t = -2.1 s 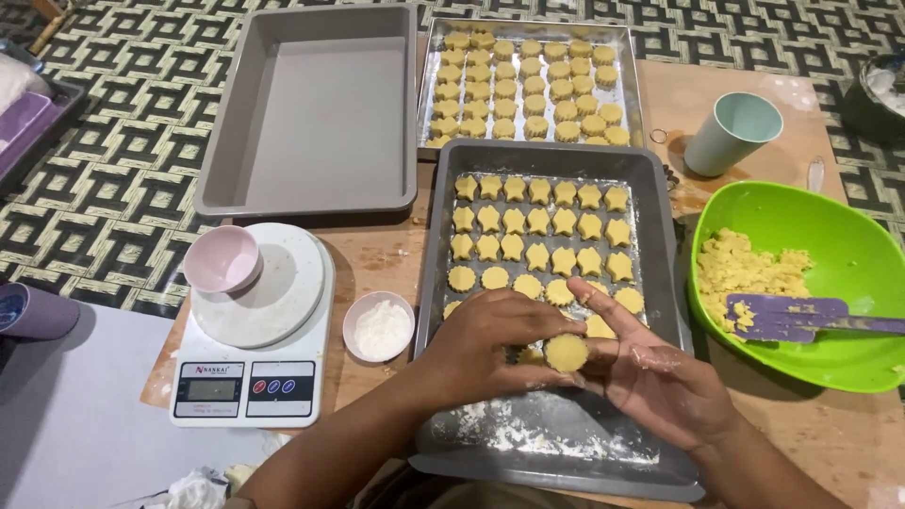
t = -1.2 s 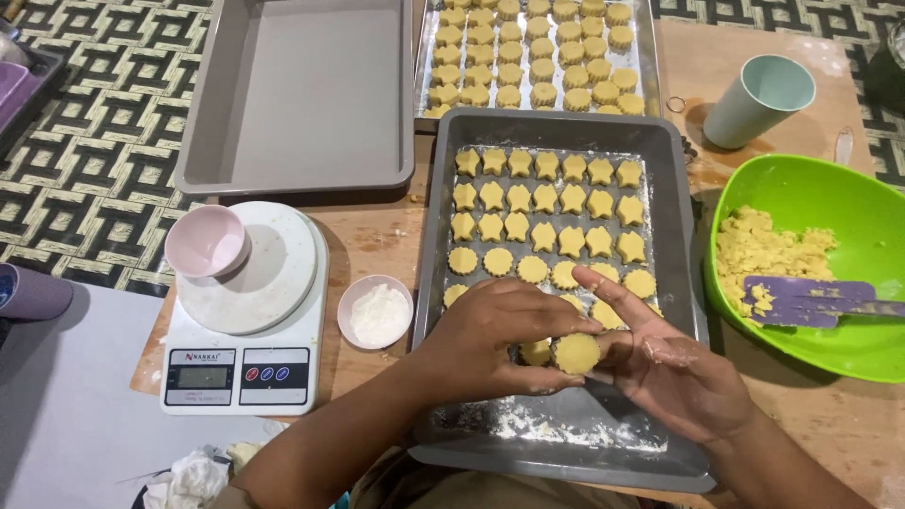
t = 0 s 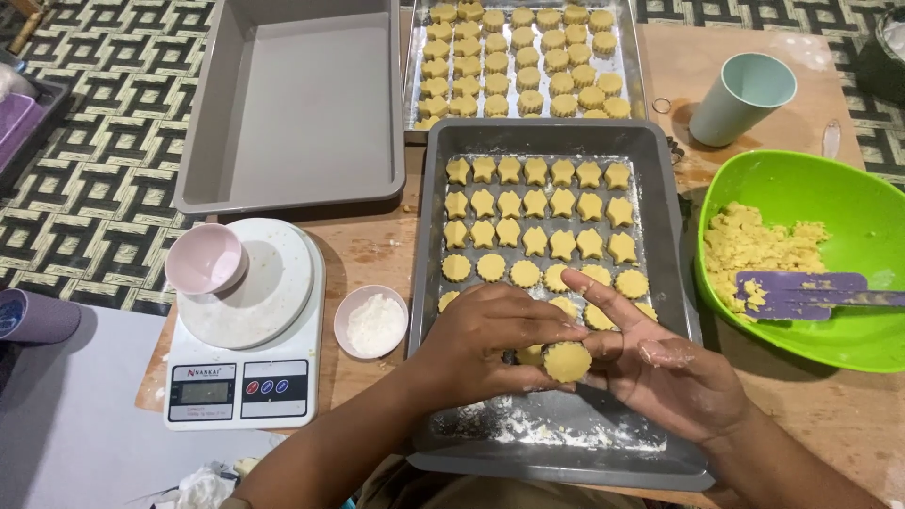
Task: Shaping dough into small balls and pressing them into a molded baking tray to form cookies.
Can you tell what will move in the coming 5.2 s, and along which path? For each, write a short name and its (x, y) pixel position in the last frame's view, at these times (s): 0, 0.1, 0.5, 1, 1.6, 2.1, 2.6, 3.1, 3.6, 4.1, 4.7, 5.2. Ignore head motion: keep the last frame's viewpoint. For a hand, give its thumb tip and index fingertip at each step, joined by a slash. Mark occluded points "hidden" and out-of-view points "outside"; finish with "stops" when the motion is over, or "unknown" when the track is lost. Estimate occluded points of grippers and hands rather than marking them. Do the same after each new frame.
round fluted dough cookie: (567, 362) (567, 362) (554, 354) (549, 361) (565, 362) (563, 371) (570, 374) (563, 368) stops
round fluted metal cookie cutter: (563, 363) (563, 363) (548, 354) (543, 361) (558, 362) (554, 371) (561, 375) (555, 369) (554, 358) stops
left hand: (563, 383)/(577, 332) (562, 383)/(578, 333) (564, 399)/(563, 327) (557, 412)/(556, 335) (545, 420)/(559, 346) (541, 420)/(556, 349) (554, 406)/(579, 338) (552, 402)/(576, 343) (557, 395)/(565, 333) (555, 395)/(561, 332) (555, 391)/(566, 338) (552, 376)/(566, 336)
right hand: (642, 349)/(570, 276) (642, 350)/(568, 278) (617, 355)/(568, 271) (573, 368)/(555, 282) (591, 339)/(580, 280) (575, 345)/(586, 281) (568, 348)/(572, 283) (569, 337)/(566, 285) (617, 342)/(579, 277) (606, 347)/(570, 277) (603, 341)/(571, 277) (592, 355)/(550, 287)

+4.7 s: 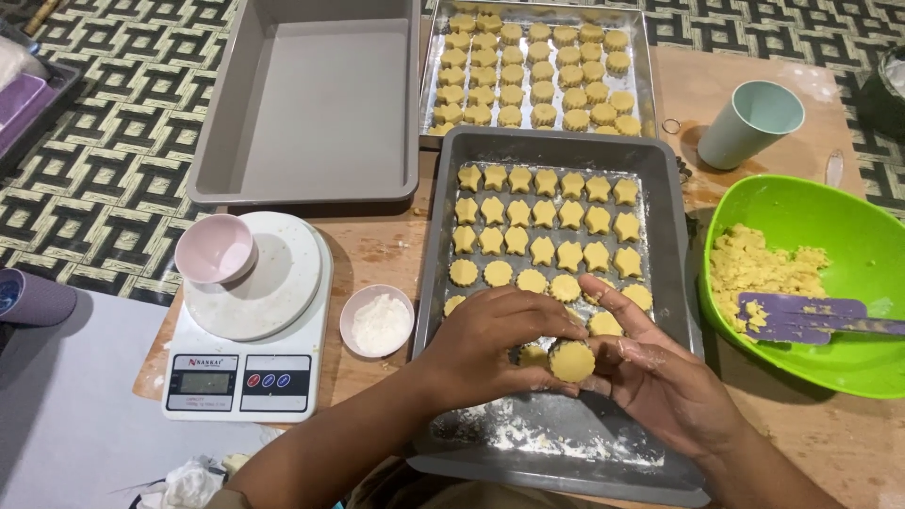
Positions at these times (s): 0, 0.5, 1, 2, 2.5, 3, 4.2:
round fluted dough cookie: (571, 362) (572, 362) (571, 386) (518, 405) (527, 417) (524, 430) (463, 404)
round fluted metal cookie cutter: (566, 359) (562, 359) (509, 381) (409, 422) (421, 422) stops
left hand: (568, 389)/(582, 336) (565, 374)/(581, 334) (542, 347)/(553, 343) (439, 436)/(394, 400) (450, 438)/(406, 403) stops
right hand: (619, 340)/(586, 278) (610, 352)/(567, 286) (592, 354)/(551, 327) (548, 435)/(512, 378) (535, 436)/(514, 397) (525, 445)/(508, 431) (477, 421)/(466, 385)

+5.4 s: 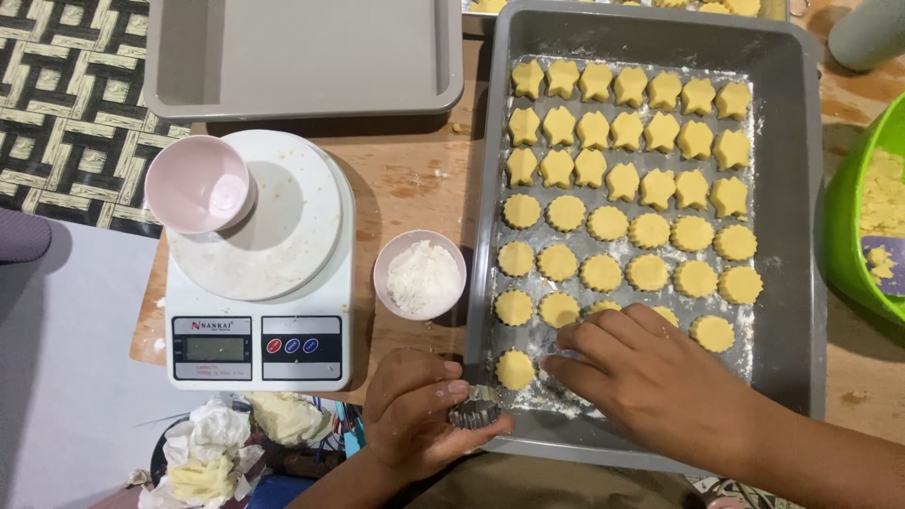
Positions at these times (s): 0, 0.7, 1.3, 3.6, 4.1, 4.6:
round fluted metal cookie cutter: (474, 409) (474, 407) (477, 407) hidden (422, 362) (467, 388)
right hand: (583, 382)/(548, 362) (642, 412)/(575, 388) (724, 406)/(734, 380) (756, 427)/(709, 377) (752, 438)/(709, 393) (866, 483)/(841, 462)

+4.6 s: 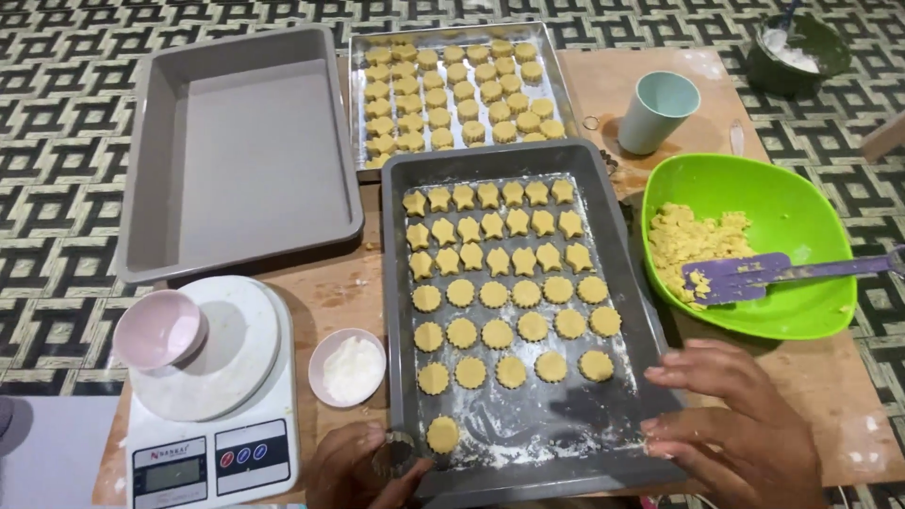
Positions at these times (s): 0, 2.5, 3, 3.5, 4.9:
left hand: (428, 461)/(375, 437) (487, 493)/(513, 420) (499, 481)/(514, 412) (516, 460)/(527, 444) (509, 480)/(509, 467)

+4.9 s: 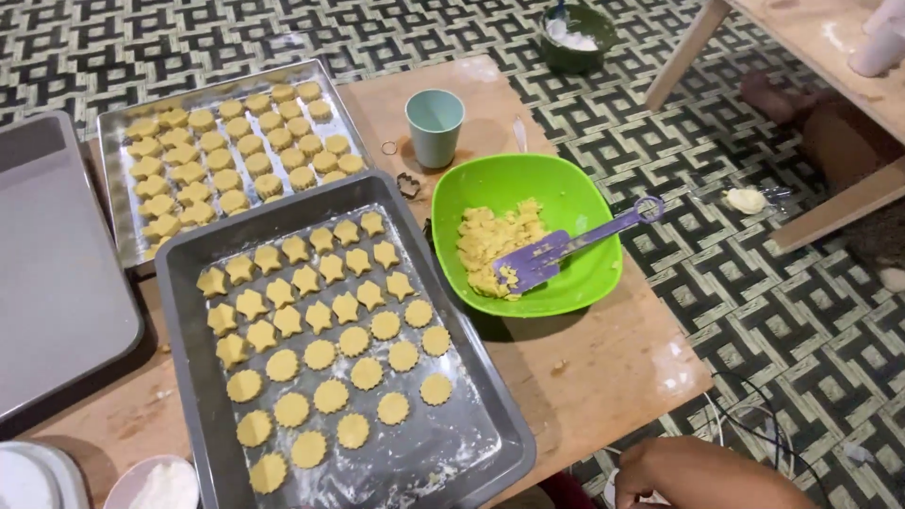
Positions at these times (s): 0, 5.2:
right hand: outside outside/(299, 499)

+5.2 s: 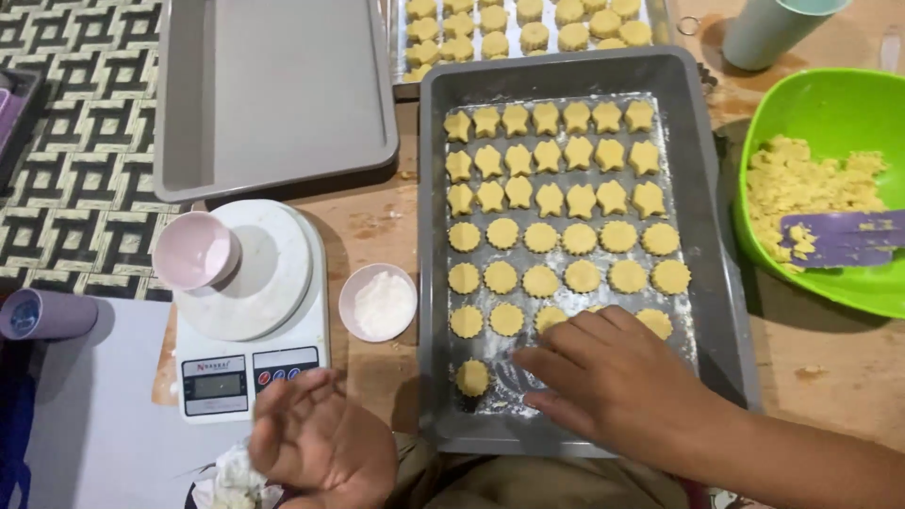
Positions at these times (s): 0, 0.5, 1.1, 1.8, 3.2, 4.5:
left hand: (287, 498)/(262, 430) (325, 494)/(321, 408) (330, 495)/(328, 408) (331, 490)/(330, 405) (359, 390)/(337, 365) (353, 384)/(329, 364)
right hand: (529, 400)/(523, 362) (495, 403)/(489, 361) (544, 381)/(500, 372) (637, 389)/(593, 376) (694, 339)/(678, 281) outside

